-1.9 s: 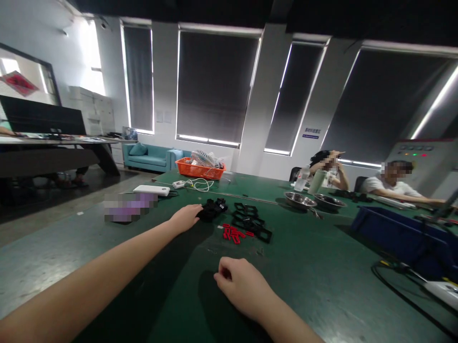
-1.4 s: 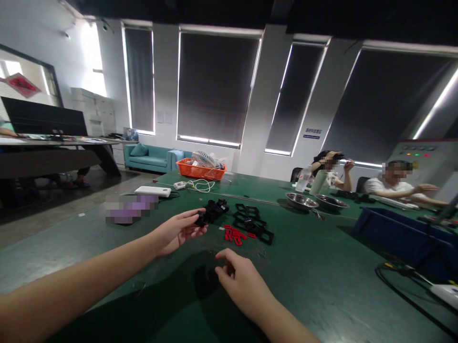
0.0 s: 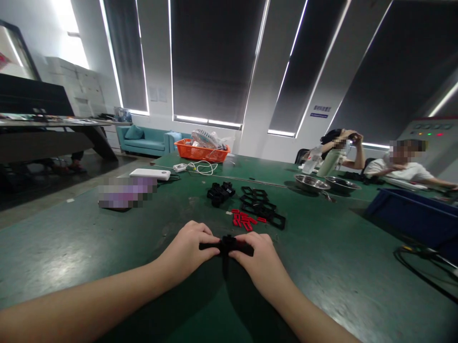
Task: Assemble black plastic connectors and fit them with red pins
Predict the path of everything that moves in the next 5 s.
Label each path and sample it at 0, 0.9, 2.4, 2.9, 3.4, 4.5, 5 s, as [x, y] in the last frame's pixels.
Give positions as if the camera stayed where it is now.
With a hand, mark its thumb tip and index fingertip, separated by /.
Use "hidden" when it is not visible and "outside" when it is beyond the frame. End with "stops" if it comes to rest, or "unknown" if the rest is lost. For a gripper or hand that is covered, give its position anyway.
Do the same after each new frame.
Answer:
black rectangular plastic frame: [276, 221] [276, 221] [276, 221] [276, 221] [276, 221] [276, 230] [267, 236]
left hand: [216, 250]/[224, 244] [210, 255]/[220, 258] [209, 256]/[222, 253] [208, 255]/[221, 255] [207, 254]/[222, 248] [208, 255]/[224, 246] [213, 246]/[225, 238]
right hand: [233, 253]/[230, 244] [235, 255]/[232, 246] [236, 255]/[234, 245] [237, 255]/[234, 245] [249, 239]/[248, 229] [276, 234]/[279, 245] [272, 245]/[270, 234]

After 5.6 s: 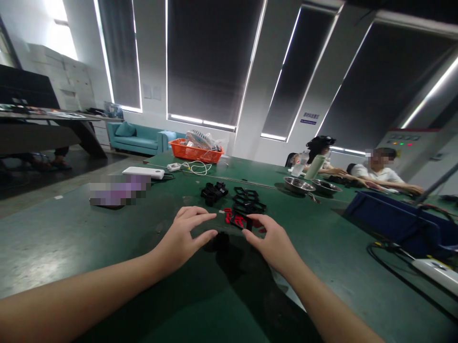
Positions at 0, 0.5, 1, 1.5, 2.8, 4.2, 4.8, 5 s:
black rectangular plastic frame: [241, 221] [226, 229] [224, 233] [222, 235] stops
left hand: [210, 230]/[215, 216] [208, 239]/[216, 224] [208, 241]/[214, 225] [208, 242]/[212, 229] [209, 242]/[212, 232] stops
right hand: [245, 230]/[245, 217] [234, 240]/[230, 222] [232, 244]/[228, 225] [231, 245]/[227, 226] stops

